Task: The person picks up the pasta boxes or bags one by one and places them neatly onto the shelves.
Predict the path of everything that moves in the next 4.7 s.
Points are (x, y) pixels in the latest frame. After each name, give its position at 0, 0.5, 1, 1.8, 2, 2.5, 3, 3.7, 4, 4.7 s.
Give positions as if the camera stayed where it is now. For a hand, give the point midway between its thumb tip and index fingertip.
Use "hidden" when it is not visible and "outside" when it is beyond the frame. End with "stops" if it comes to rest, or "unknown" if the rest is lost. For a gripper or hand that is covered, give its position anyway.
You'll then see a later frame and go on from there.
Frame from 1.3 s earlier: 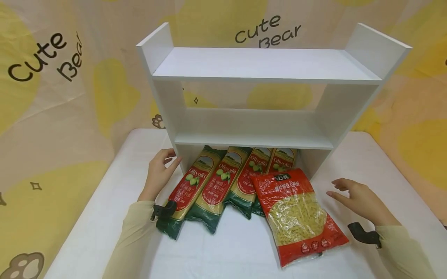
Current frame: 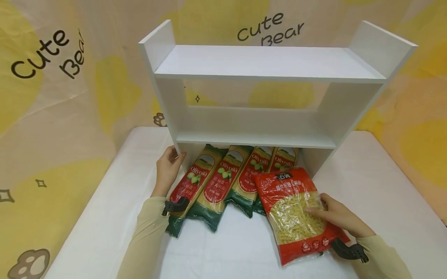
red bag of fusilli pasta: (298, 214) (298, 214) (296, 216) (295, 216) (296, 216) (293, 212) (299, 206) (319, 181) (313, 152) (296, 66)
right hand: (310, 205) (306, 204) (301, 207) (302, 205) (301, 205) (299, 203) (308, 196) (344, 167) unknown

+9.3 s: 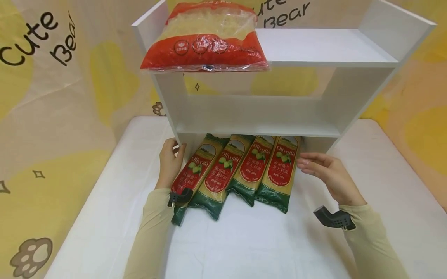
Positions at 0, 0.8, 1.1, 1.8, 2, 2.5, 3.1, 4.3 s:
right hand: (299, 160) (299, 171) (298, 171) (291, 170) (286, 170) (283, 168) (284, 166) (279, 172)

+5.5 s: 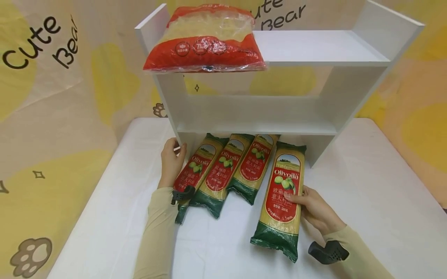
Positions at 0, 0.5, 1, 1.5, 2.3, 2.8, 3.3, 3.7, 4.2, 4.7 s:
green and gold spaghetti pack: (282, 197) (290, 204) (300, 210) (313, 208) hidden hidden (323, 68) (312, 46) (301, 41) hidden
right hand: (285, 188) (291, 197) (300, 203) (316, 205) unknown

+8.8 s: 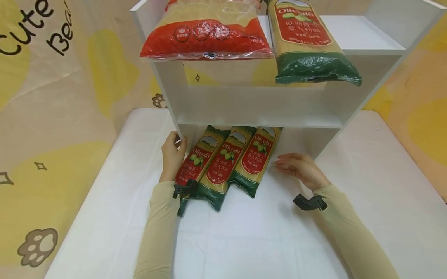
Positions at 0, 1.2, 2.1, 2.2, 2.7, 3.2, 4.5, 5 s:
green and gold spaghetti pack: (256, 157) (256, 157) (255, 157) (254, 157) (255, 158) (262, 163) (266, 177) (276, 189)
right hand: (279, 158) (264, 158) (258, 153) (258, 153) (258, 153) (263, 156) (267, 172) (274, 181)

